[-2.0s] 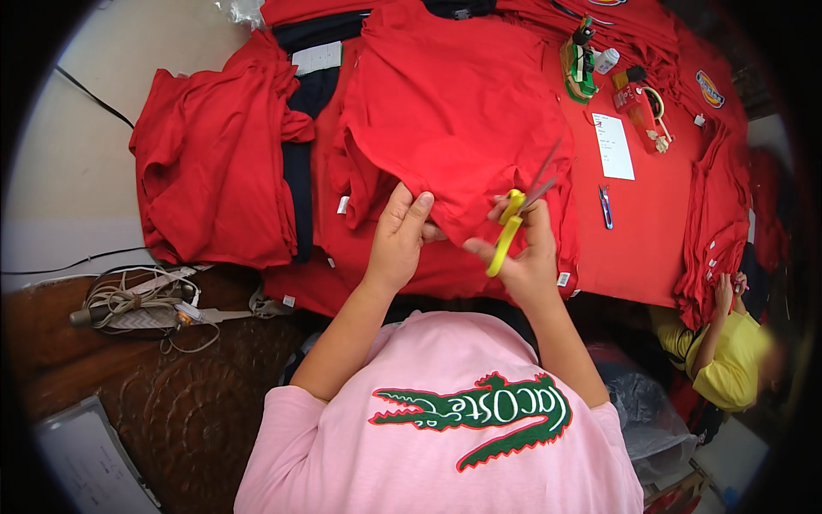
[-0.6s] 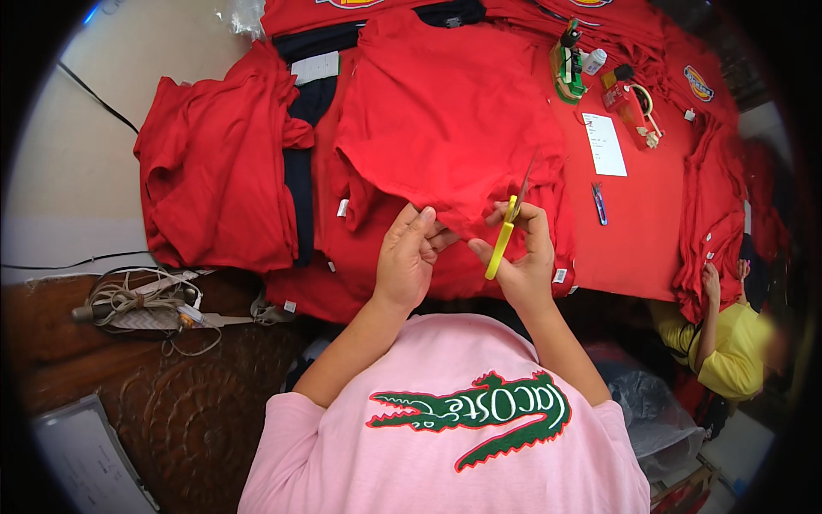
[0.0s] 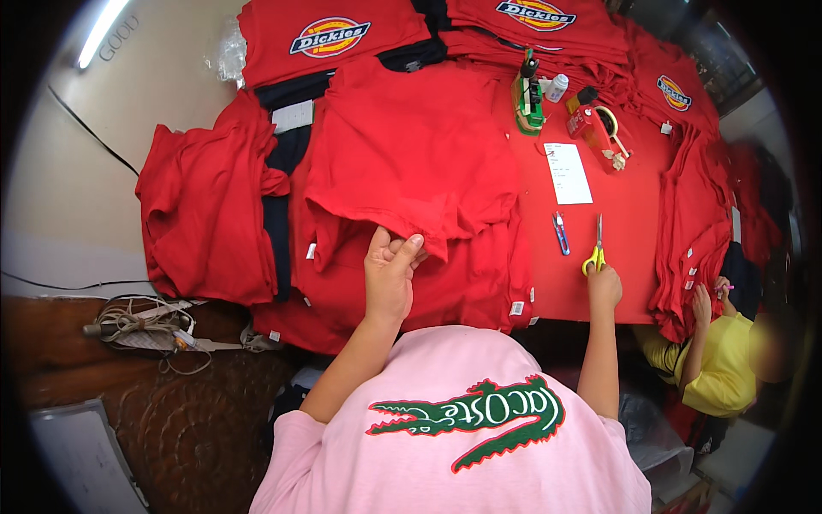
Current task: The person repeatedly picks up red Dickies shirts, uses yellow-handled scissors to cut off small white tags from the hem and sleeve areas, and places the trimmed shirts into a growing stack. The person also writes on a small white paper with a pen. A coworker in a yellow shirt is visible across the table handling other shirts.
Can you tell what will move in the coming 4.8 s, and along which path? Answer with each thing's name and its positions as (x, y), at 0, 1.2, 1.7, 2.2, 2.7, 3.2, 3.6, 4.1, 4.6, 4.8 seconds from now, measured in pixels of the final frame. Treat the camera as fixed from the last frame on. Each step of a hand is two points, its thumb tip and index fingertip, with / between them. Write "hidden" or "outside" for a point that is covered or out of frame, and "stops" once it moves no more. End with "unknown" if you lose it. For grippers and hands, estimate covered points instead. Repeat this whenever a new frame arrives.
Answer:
small piece of masking tape: hidden (615, 153) (625, 159) (620, 158) (461, 201) (449, 210) (445, 212) (542, 212) hidden hidden
red T-shirt: (414, 154) (412, 148) (415, 145) (403, 149) (403, 143) (402, 142) (402, 140) (413, 168) (411, 164) (394, 152)
left hand: (414, 238)/(406, 214) (430, 222)/(423, 205) (450, 214)/(431, 194) (455, 219)/(440, 196) (458, 223)/(433, 196) (451, 230)/(423, 197) (448, 233)/(422, 197) (399, 274)/(371, 247) (262, 216)/(265, 210) (303, 142)/(303, 117)
right hand: (590, 264)/(600, 273) (619, 150)/(619, 148) (627, 159)/(631, 146) (619, 156)/(629, 153) (465, 195)/(477, 174) (450, 205)/(455, 211) (459, 224)/(455, 208) (538, 225)/(529, 202) (542, 199)/(528, 175) (566, 137)/(565, 124)

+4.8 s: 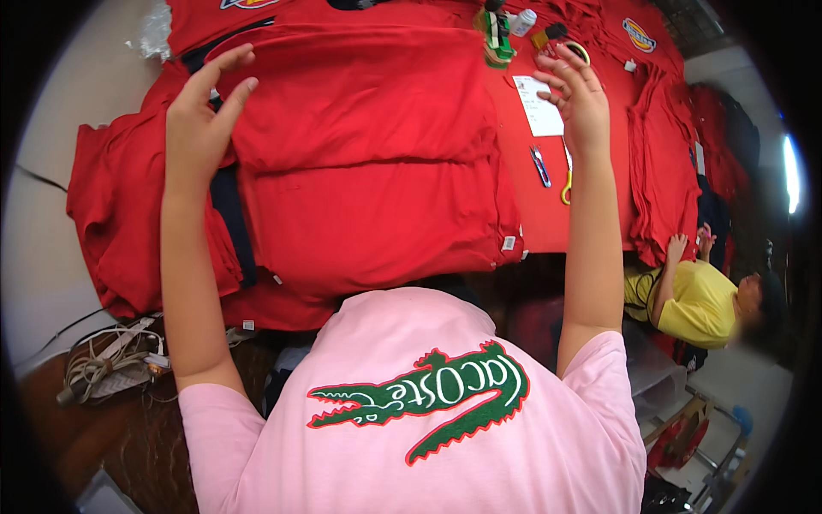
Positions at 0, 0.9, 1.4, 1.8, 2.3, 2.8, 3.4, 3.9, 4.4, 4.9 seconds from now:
red T-shirt: (372, 221) (370, 228) (372, 229) (367, 218) (382, 210) (381, 206) (397, 214) (368, 85) stops
red T-shirt: hidden hidden hidden hidden hidden hidden hidden (380, 221) (378, 221) (387, 238)
left hand: (251, 91)/(249, 62) (294, 260)/(279, 249) (267, 239)/(263, 244) (241, 180)/(241, 185) (345, 299)/(337, 308) (298, 298)/(299, 289) (225, 225)/(219, 189) (258, 212)/(259, 205) (305, 288)/(306, 281) (255, 294)/(260, 276)
right hand: (557, 68)/(551, 56) (490, 268)/(485, 262) (501, 264)/(493, 269) (524, 176)/(500, 178) (517, 139)/(490, 134) (545, 171)/(538, 161) (558, 183)/(550, 159) (521, 182)/(517, 180) (490, 244)/(489, 235) (516, 251)/(518, 241)

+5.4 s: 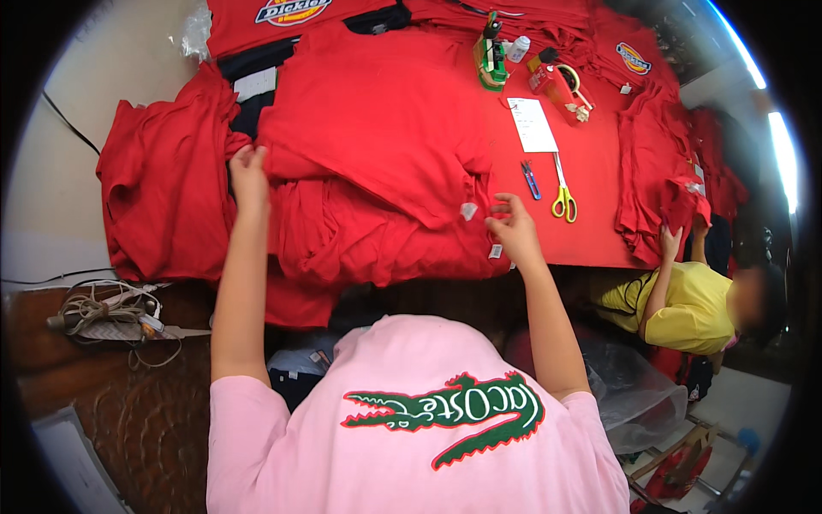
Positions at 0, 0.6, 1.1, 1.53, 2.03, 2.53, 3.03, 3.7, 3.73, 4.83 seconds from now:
yellow-handled scissors: (563, 189) (567, 193) (547, 192) (502, 224) (498, 229) (496, 226) (499, 228) (480, 223) (480, 221) (455, 174)
red T-shirt: (392, 180) (394, 178) (402, 167) (406, 166) (403, 165) (400, 165) (401, 166) (388, 167) (387, 167) (369, 164)
left hand: (263, 149)/(257, 147) (432, 235)/(434, 225) (457, 227)/(447, 201) (451, 226)/(436, 194) (452, 229)/(423, 182) (453, 231)/(416, 182) (450, 222)/(416, 181) (442, 225)/(405, 184) (444, 225)/(406, 184) (432, 221)/(392, 185)
right hand: (494, 219)/(502, 199) (565, 212)/(575, 212) (540, 227)/(531, 223) (513, 252)/(516, 234) (506, 259)/(510, 237) (503, 256)/(507, 234) (503, 254)/(510, 241) (489, 248)/(496, 234) (488, 247)/(494, 232) (439, 205)/(442, 205)

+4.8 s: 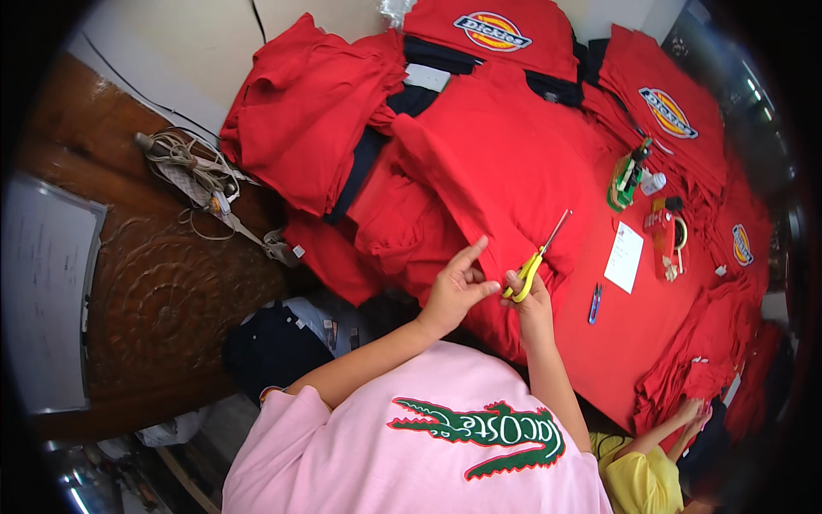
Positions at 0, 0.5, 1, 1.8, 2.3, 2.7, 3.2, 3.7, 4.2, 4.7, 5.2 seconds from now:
yellow-handled scissors: (536, 258) (575, 281) (440, 248) (416, 240) (419, 237) (415, 229) (418, 231) (422, 227) (422, 223) (423, 231) (422, 231)
red T-shirt: (475, 206) (462, 219) (415, 222) (429, 223) (438, 216) (431, 208) (434, 211) (445, 208) (448, 205) (449, 209) (445, 212)
left hand: (495, 283)/(483, 234) (395, 164)/(385, 148) (362, 205)/(345, 160) (363, 203)/(354, 179) (382, 214)/(376, 175) (385, 216)/(372, 165) (387, 212)/(372, 162) (390, 209)/(373, 159) (394, 211)/(376, 158) (394, 211)/(375, 158) (391, 211)/(369, 164)
right hand: (509, 273)/(511, 276) (530, 306)/(548, 290) (436, 279)/(460, 273) (427, 276)/(438, 262) (430, 268)/(445, 252) (426, 261)/(440, 244) (424, 262)/(439, 254) (426, 259)/(443, 246) (430, 254)/(445, 240) (431, 262)/(445, 251) (428, 261)/(441, 255)

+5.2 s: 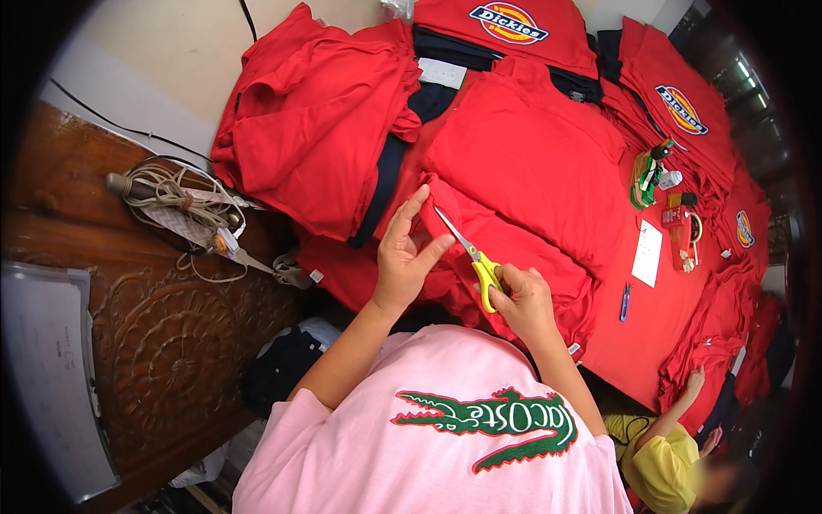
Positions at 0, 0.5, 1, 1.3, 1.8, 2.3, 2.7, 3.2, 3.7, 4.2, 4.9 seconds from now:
yellow-handled scissors: (477, 257) (474, 255) (482, 260) (479, 263) (480, 258) (528, 258) (622, 289) (619, 305) stops
red T-shirt: (511, 242) (511, 244) (514, 247) (516, 247) (516, 245) (501, 256) (482, 259) (479, 256) (479, 259) (464, 253) (474, 271)
left hand: (447, 241)/(419, 187) (453, 248)/(416, 183) (458, 250)/(426, 189) (450, 240)/(423, 191) (456, 246)/(427, 194) (444, 240)/(432, 207) (391, 243)/(390, 218) (394, 238)/(398, 219) (383, 226)/(399, 201) (340, 269)/(347, 259) (353, 256)/(353, 270)
right hand: (487, 289)/(500, 282) (483, 290)/(498, 276) (490, 291)/(503, 281) (488, 295)/(503, 286) (491, 289)/(503, 282) (515, 284)/(530, 285) (609, 295)/(604, 306) (600, 318)/(606, 324) (521, 320)/(516, 329) (546, 374)/(539, 381) (518, 351)/(515, 361)

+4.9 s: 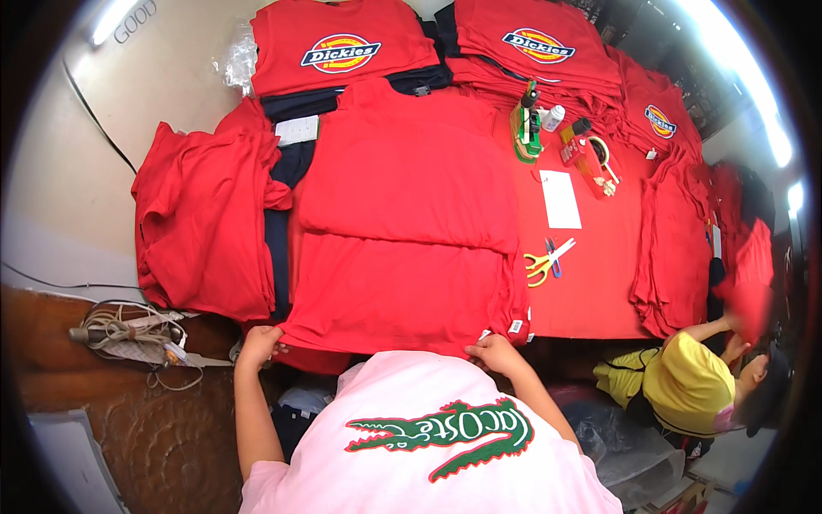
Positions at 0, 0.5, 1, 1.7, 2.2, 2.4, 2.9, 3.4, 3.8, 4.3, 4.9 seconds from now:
yellow-handled scissors: (550, 261) (550, 261) (550, 261) (550, 261) (550, 276) (552, 277) (554, 287) (529, 306) (496, 312) (527, 294) (497, 293)
red T-shirt: (401, 293) (414, 175) stops
red T-shirt: hidden (414, 278) (420, 291) (422, 291) (415, 289) (416, 287) (438, 292) (431, 283) (448, 287) (441, 277) (446, 275)
left hand: (281, 328)/(287, 339) (326, 193)/(329, 172) (345, 321)/(347, 326) (418, 334)/(420, 337) (416, 331)/(416, 333) (419, 329)/(419, 331) (383, 275)/(390, 267) (418, 291)/(412, 278) (438, 298)/(427, 270) (429, 297)/(417, 266) (445, 298)/(431, 258)
right hand: (466, 349)/(470, 359) (575, 214)/(568, 208) (503, 289)/(514, 300) (544, 279)/(561, 277) (551, 293)/(568, 292) (535, 292)/(563, 295) (552, 304)/(561, 304) (526, 328)/(515, 328) (498, 338)/(494, 329) (515, 308)/(523, 301) (501, 322)/(504, 312)

